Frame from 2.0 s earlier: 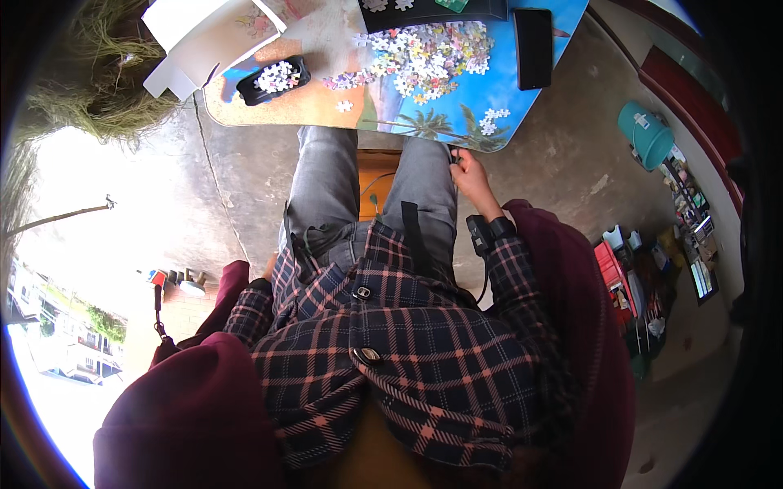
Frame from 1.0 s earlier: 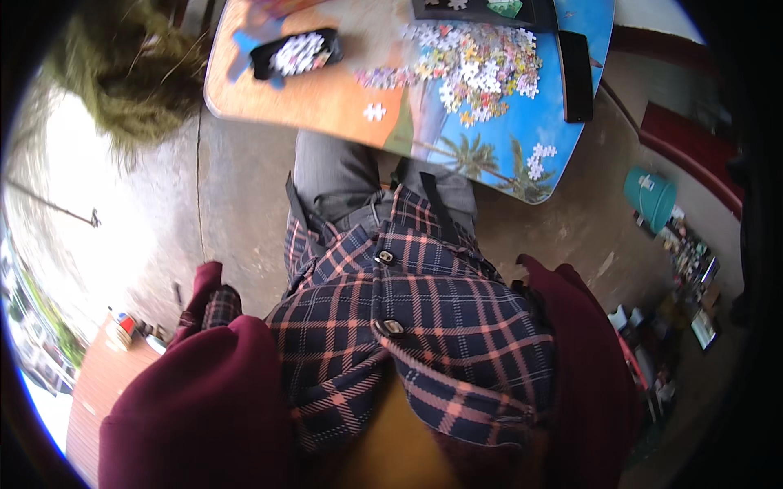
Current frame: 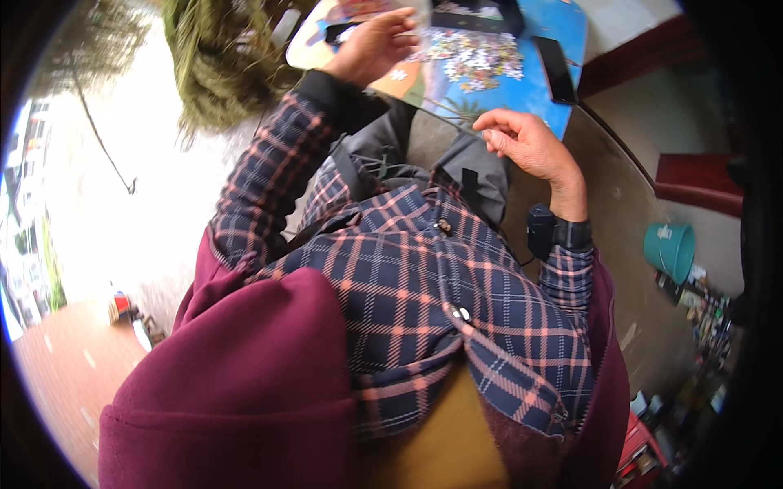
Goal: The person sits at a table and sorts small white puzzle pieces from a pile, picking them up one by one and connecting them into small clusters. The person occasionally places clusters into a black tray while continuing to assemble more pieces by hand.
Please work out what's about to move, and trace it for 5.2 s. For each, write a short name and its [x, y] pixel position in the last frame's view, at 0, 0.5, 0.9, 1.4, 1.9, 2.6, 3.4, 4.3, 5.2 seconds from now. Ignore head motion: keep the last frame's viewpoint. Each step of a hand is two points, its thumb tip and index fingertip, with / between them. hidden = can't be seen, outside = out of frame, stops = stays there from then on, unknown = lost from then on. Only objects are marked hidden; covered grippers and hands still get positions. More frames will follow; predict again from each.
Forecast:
left hand: [405, 10]/[409, 20] [386, 31]/[397, 31] [390, 63]/[403, 65] [429, 84]/[438, 89] [411, 15]/[418, 17] outside outside [531, 270]/[529, 253] outside
right hand: [479, 137]/[472, 132] [230, 281]/[218, 277] [411, 146]/[371, 123] [468, 75]/[485, 45] [475, 71]/[480, 50] [391, 53]/[405, 48] [380, 92]/[387, 66] [382, 121]/[385, 98] [436, 85]/[416, 103]

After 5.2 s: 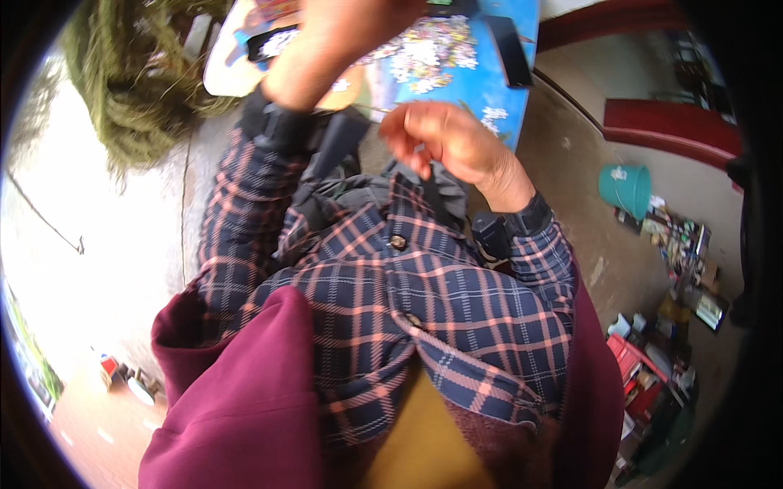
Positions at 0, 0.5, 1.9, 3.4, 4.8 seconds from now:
handful of small puzzle pieces: hidden hidden hidden [384, 118] [330, 93]
left hand: outside [509, 171]/[519, 128] [348, 55]/[349, 64] [382, 89]/[405, 95] [358, 79]/[358, 84]
right hand: [408, 113]/[383, 135] [525, 16]/[524, 20] [432, 66]/[440, 42] [388, 102]/[390, 93] [378, 83]/[381, 86]

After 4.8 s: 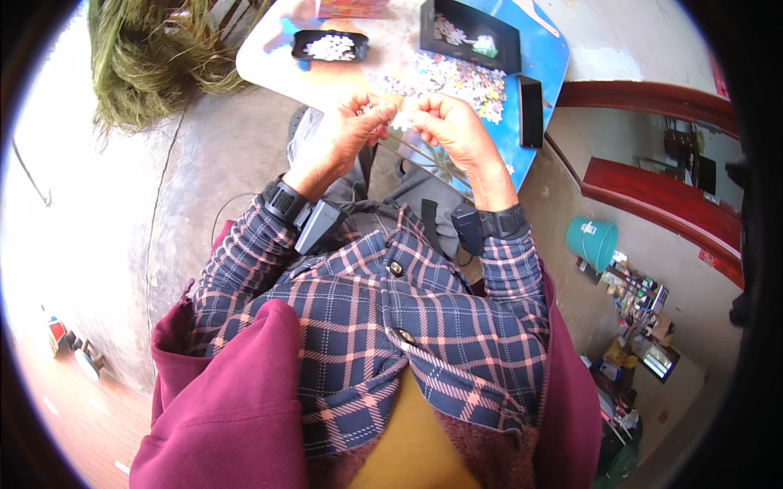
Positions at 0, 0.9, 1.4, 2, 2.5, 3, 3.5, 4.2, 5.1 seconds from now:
handful of small puzzle pieces: [365, 112] [364, 131] [361, 130] [365, 128] [392, 136] [378, 128] [382, 146] [384, 151] [357, 114]
small white puzzle piece: [403, 112] [388, 108] [386, 109] [507, 146] hidden hidden hidden hidden hidden
left hand: [397, 107]/[394, 111] [373, 103]/[376, 110] [371, 104]/[374, 110] [362, 107]/[387, 108] [372, 97]/[416, 113] [362, 95]/[404, 101] [393, 123]/[402, 129] [398, 133]/[402, 138] [325, 84]/[380, 82]
right hand: [414, 116]/[415, 119] [400, 105]/[388, 111] [396, 106]/[394, 113] [508, 153]/[507, 154] [481, 150]/[480, 144] [397, 138]/[398, 128] [428, 122]/[423, 129] [413, 126]/[410, 128] [392, 101]/[392, 94]

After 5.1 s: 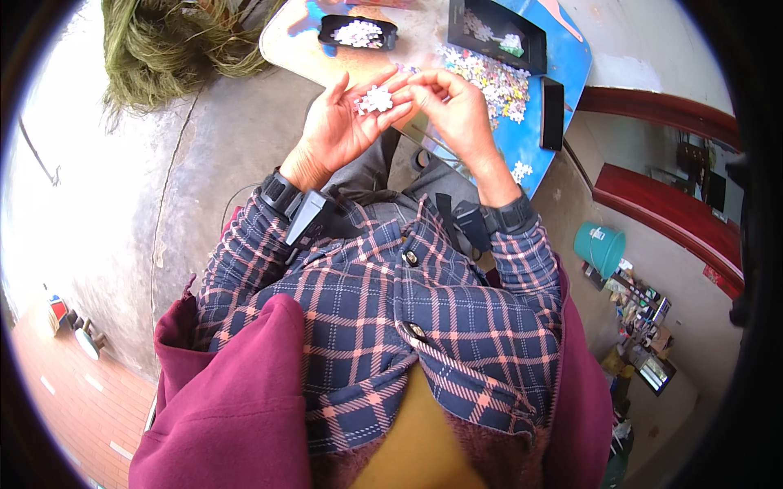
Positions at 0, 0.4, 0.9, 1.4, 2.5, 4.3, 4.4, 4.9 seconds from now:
handful of small puzzle pieces: [374, 100] [387, 105] [376, 104] [365, 96] [364, 98] [373, 124] [373, 123] [366, 114]
small white puzzle piece: hidden hidden [397, 89] [402, 70] [375, 32] hidden hidden hidden
small white puzzle piece: hidden hidden hidden hidden hidden [399, 99] [398, 99] [414, 70]
left hand: [344, 70]/[398, 70] [356, 73]/[408, 74] [347, 75]/[396, 74] [332, 70]/[382, 62] [336, 72]/[382, 66] [387, 100]/[391, 105] [387, 100]/[390, 106] [370, 89]/[386, 93]
right hand: [410, 90]/[410, 83] [391, 121]/[404, 97] [391, 95]/[402, 81] [382, 72]/[389, 52] [375, 39]/[380, 22] [402, 98]/[402, 91] [402, 98]/[402, 92] [421, 61]/[420, 62]

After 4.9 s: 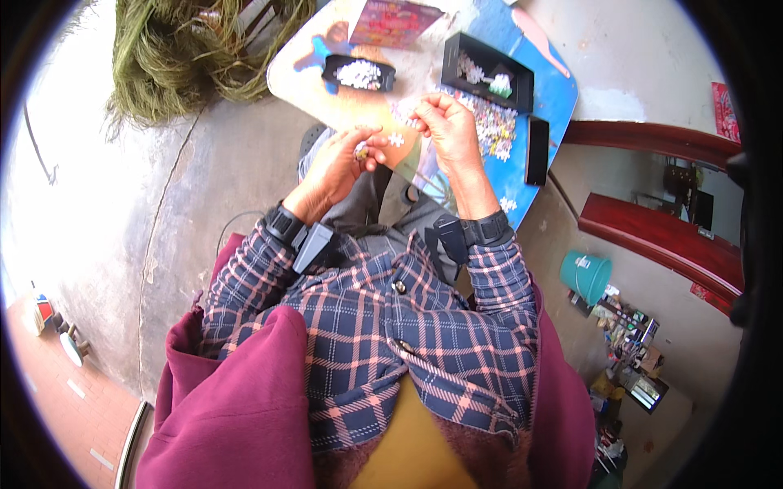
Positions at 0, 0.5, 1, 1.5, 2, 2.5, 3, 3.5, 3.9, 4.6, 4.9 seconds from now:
handful of small puzzle pieces: [362, 152] [371, 139] [381, 139] [372, 152] [371, 157] [365, 152] [359, 148] [369, 147] [368, 147] hidden hidden
small white puzzle piece: [409, 111] [441, 15] hidden hidden hidden hidden hidden hidden hidden hidden hidden
small white puzzle piece: hidden hidden hidden [397, 136] [411, 133] [417, 120] [437, 22] [402, 123] [403, 125] [399, 125] [413, 142]
left hand: [367, 128]/[382, 132] [348, 108]/[391, 110] [353, 110]/[398, 110] [375, 123]/[395, 127] [383, 135]/[387, 141] [373, 130]/[376, 136] [367, 125]/[369, 130] [384, 123]/[384, 132] [384, 124]/[384, 132] [386, 138]/[387, 147] [402, 144]/[399, 152]
right hand: [416, 102]/[414, 103] [450, 17]/[446, 14] [390, 153]/[394, 135] [402, 142]/[407, 139] [414, 133]/[412, 141] [421, 121]/[420, 128] [441, 21]/[439, 33] [411, 124]/[407, 129] [407, 126]/[403, 126] [402, 124]/[397, 130] [415, 142]/[412, 142]

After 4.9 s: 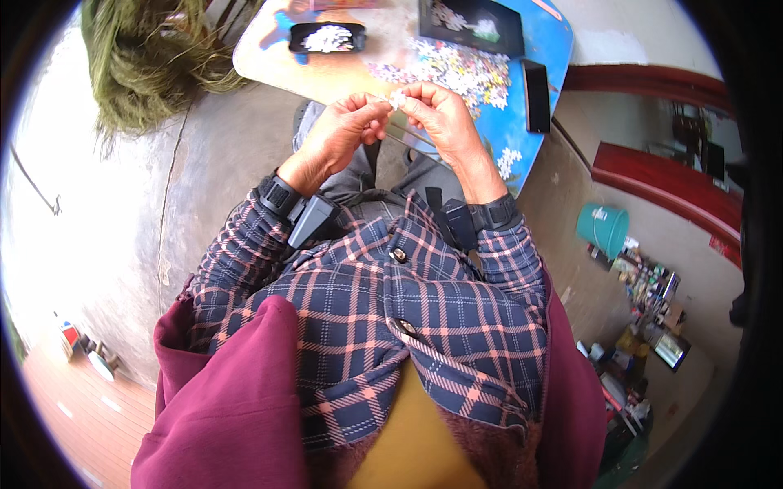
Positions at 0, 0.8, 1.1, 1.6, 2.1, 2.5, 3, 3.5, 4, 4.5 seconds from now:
handful of small puzzle pieces: hidden [412, 119] [402, 111] [390, 114] [379, 118] [371, 116] [360, 113] [361, 114] [352, 111] [324, 107]
small white puzzle piece: hidden hidden hidden hidden [414, 99] [407, 108] [407, 93] [410, 99] [401, 86] [352, 44]
left hand: [386, 103]/[385, 111] [402, 76]/[439, 97] [374, 70]/[427, 88] [360, 75]/[410, 86] [386, 94]/[404, 92] [392, 100]/[398, 105] [374, 92]/[374, 99] [375, 94]/[374, 99] [365, 92]/[366, 96] [332, 80]/[334, 85]
right hand: [400, 99]/[397, 99] [499, 134]/[499, 125] [412, 122]/[419, 104] [395, 122]/[404, 111] [428, 97]/[408, 100] [418, 101]/[400, 112] [421, 99]/[401, 99] [422, 98]/[409, 95] [410, 85]/[405, 86] [360, 37]/[357, 40]

